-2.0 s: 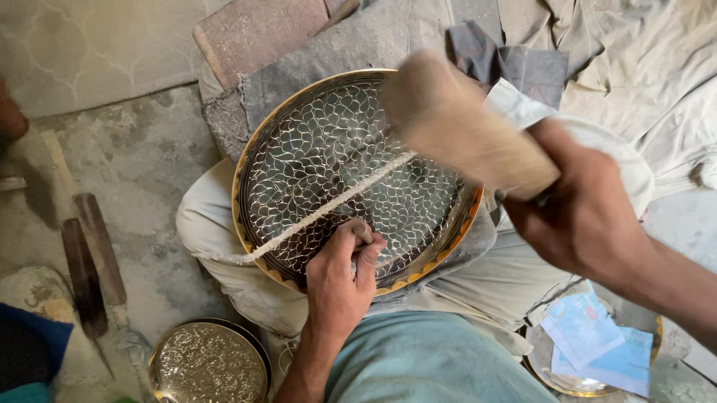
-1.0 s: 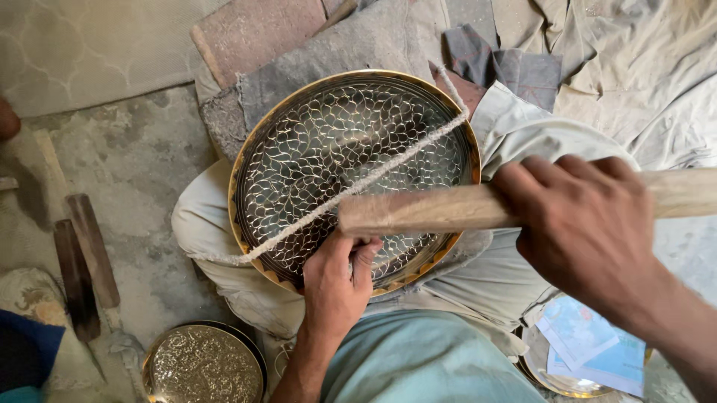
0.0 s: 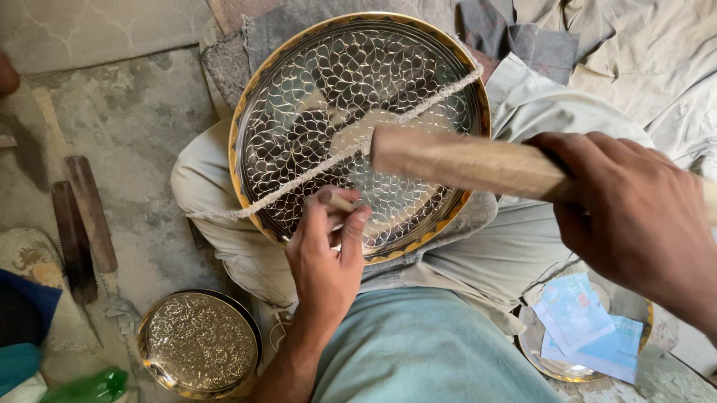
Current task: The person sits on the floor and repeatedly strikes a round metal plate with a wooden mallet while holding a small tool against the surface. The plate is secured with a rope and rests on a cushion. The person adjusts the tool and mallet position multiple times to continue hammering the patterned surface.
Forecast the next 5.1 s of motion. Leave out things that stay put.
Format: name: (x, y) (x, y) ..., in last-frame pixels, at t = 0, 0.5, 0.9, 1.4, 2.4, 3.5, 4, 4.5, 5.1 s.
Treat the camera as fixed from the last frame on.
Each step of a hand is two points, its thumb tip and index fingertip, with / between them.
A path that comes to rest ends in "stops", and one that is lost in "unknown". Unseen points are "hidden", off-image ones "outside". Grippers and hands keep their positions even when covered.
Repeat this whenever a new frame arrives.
round patterned metal plate with gold rim: (360, 138) (360, 138) (360, 138) (360, 138) (360, 138) (360, 138) (360, 138) (360, 138) (370, 122)
square-ended wooden mallet stick: (538, 174) (530, 97) (496, 105) (540, 145) (514, 141) (516, 141) (533, 152) (535, 170) (541, 5)
small chisel tool: (342, 204) (365, 200) (371, 200) (376, 204) (370, 196) (368, 196) (369, 196) (363, 204) (195, 202)
white rope: (350, 152) (350, 152) (350, 152) (350, 152) (350, 152) (350, 152) (350, 152) (350, 152) (315, 90)
left hand: (361, 207)/(347, 194) (385, 211)/(370, 201) (389, 211)/(373, 196) (393, 208)/(378, 193) (388, 209)/(373, 194) (385, 207)/(370, 193) (386, 207)/(372, 198) (380, 209)/(368, 188) (223, 202)/(176, 185)
right hand: (557, 202)/(540, 148) (528, 191)/(546, 114) (548, 173)/(533, 96) (562, 143)/(510, 120) (562, 160)/(539, 109) (550, 156)/(512, 126) (555, 165)/(517, 129) (556, 183)/(526, 139) (502, 96)/(536, 47)

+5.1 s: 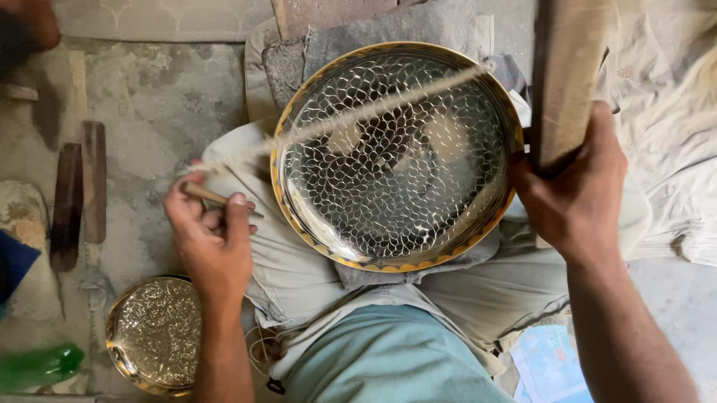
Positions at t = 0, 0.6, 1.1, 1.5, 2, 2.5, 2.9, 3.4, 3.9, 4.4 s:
round patterned metal plate with gold rim: (397, 157) (394, 162) (377, 157) (360, 166) (373, 164) (361, 167) stops
square-ended wooden mallet stick: (566, 90) (583, 147) (495, 226) (513, 214) (548, 161) (516, 51) (494, 45) (627, 119) (541, 238) (518, 214)
small chisel tool: (213, 197) (218, 234) hidden hidden hidden hidden (241, 157) (250, 223) (368, 226) (373, 234)
white rope: (347, 118) (350, 119) (350, 119) (350, 119) (350, 119) (332, 73) (344, 117) (339, 123) stops
left hand: (239, 202)/(199, 177) (234, 240)/(238, 239) (315, 230)/(302, 207) (230, 215)/(218, 202) (231, 205)/(231, 191) (237, 148)/(222, 122) (256, 142)/(244, 129) (256, 234)/(254, 222) (380, 247)/(372, 219) (383, 250)/(374, 238)
right hand: (519, 158)/(556, 124) (527, 190)/(528, 176) (459, 233)/(467, 224) (455, 222)/(489, 205) (476, 210)/(509, 187) (470, 101)/(453, 35) (444, 84)/(457, 6) (564, 171)/(610, 126) (567, 274)/(548, 206) (554, 246)/(531, 182)

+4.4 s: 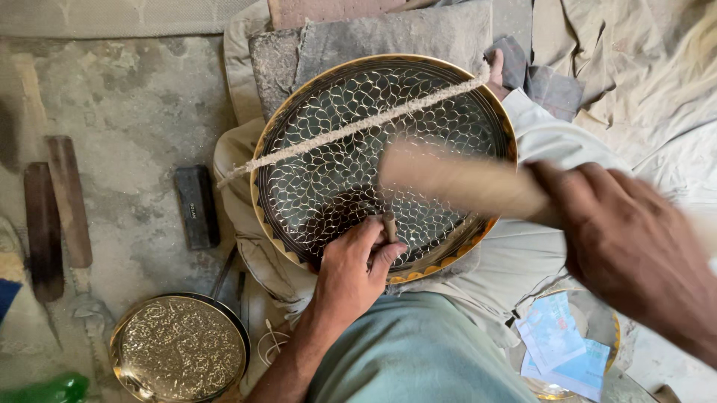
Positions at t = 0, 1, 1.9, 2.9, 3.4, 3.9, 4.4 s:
square-ended wooden mallet stick: (532, 197) (534, 229) (537, 222) (531, 145) (563, 126) (500, 174) (511, 168)
right hand: (569, 226)/(545, 165) (558, 251)/(542, 198) (566, 240)/(536, 199) (529, 221)/(548, 168) (536, 221)/(560, 166) (549, 219)/(536, 166) (543, 219)/(543, 165)

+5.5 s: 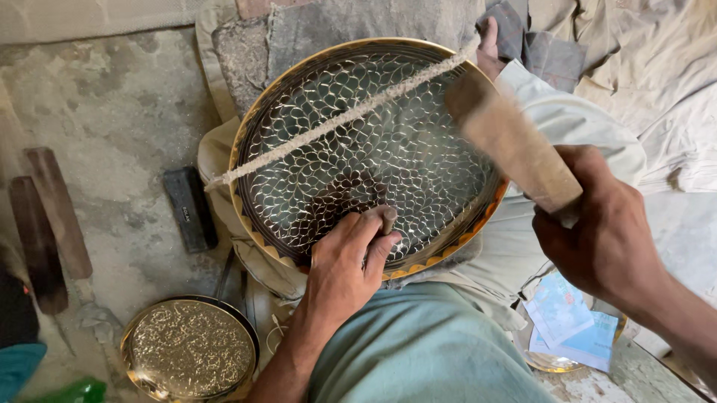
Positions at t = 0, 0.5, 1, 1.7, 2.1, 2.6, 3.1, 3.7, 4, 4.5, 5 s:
square-ended wooden mallet stick: (521, 151) (523, 166) (596, 146) (483, 133) (494, 170) (504, 142) (558, 102) (528, 185) (507, 167) (505, 145) (521, 177)
small chisel tool: (387, 221) (340, 216) (368, 204) (373, 197) (374, 198) (374, 207) (376, 203) (366, 221) (366, 210) (379, 209) (377, 212)
left hand: (397, 235)/(389, 215) (367, 226)/(358, 211) (387, 215)/(372, 191) (392, 212)/(375, 197) (393, 212)/(378, 199) (390, 222)/(375, 205) (389, 219)/(377, 198) (389, 219)/(381, 199) (383, 224)/(373, 201) (397, 227)/(380, 205) (393, 226)/(375, 208)
right hand: (539, 210)/(546, 156) (552, 222)/(568, 181) (560, 220)/(598, 169) (562, 186)/(554, 128) (571, 208)/(563, 152) (585, 194)/(589, 134) (550, 181)/(593, 123) (560, 210)/(544, 160) (572, 197)/(563, 144) (567, 195)/(563, 134) (564, 190)/(533, 150)

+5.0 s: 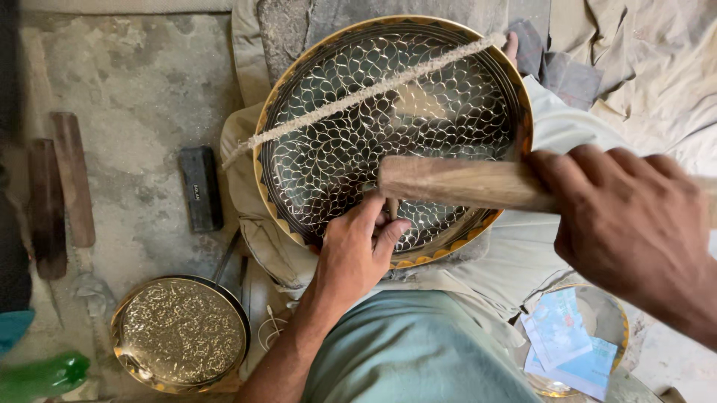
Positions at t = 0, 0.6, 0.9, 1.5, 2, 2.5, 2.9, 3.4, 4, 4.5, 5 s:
square-ended wooden mallet stick: (538, 188) (544, 192) (501, 117) (485, 155) (547, 189) (493, 128) (531, 173) (478, 142) (574, 166) hidden hidden
small chisel tool: (392, 208) (388, 212) (377, 206) (380, 205) (375, 211) (372, 206) (373, 207) (373, 205) (364, 215) (296, 224) (278, 245)
left hand: (407, 224)/(390, 205) (403, 224)/(388, 212) (396, 222)/(375, 214) (397, 223)/(381, 211) (394, 225)/(376, 216) (389, 221)/(369, 214) (390, 221)/(372, 212) (391, 221)/(372, 212) (376, 228)/(366, 217) (316, 231)/(301, 217) (301, 249)/(286, 239)
right hand: (579, 205)/(552, 162) (583, 207)/(556, 166) (540, 188)/(543, 117) (549, 197)/(538, 137) (583, 199)/(548, 158) (554, 178)/(546, 104) (573, 189)/(524, 145) (546, 193)/(545, 132) (624, 226)/(650, 171) (635, 221)/(633, 229) (574, 171)/(584, 172)

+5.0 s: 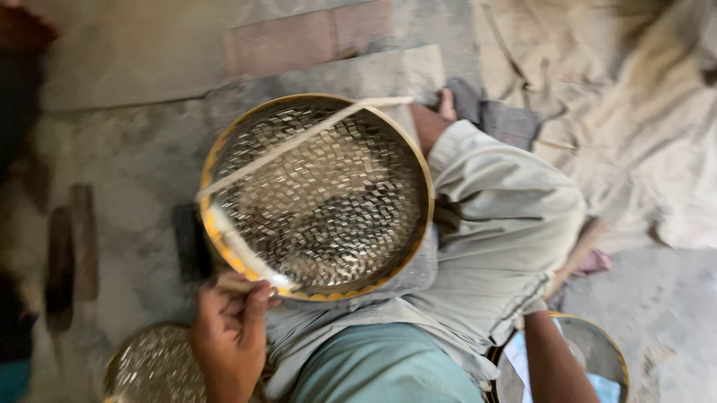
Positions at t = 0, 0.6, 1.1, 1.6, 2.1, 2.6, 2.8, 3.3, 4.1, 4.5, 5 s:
round-ended wooden mallet stick: hidden (617, 277) (649, 248) (388, 160) (400, 141) (399, 165) (396, 169) (467, 194) (450, 174) (423, 175) (471, 179)
small chisel tool: (239, 287) (258, 269) (327, 224) (333, 225) (334, 226) (337, 225) (337, 226) (331, 241) (329, 236) (355, 235) (359, 234)
left hand: (260, 290)/(248, 281) (273, 273)/(262, 261) (346, 232)/(335, 219) (353, 234)/(342, 225) (352, 234)/(342, 226) (354, 233)/(345, 227) (354, 234)/(344, 227) (353, 236)/(345, 230) (350, 240)/(339, 239) (374, 244)/(363, 243) (377, 243)/(365, 234)
right hand: (527, 202)/(540, 203) (618, 259)/(644, 257) (622, 212)/(635, 208) (445, 196)/(432, 144) (449, 187)/(438, 137) (465, 194)/(442, 149) (452, 202)/(443, 154) (474, 192)/(450, 167) (491, 240)/(532, 207) (484, 218)/(467, 144) (493, 181)/(456, 149)

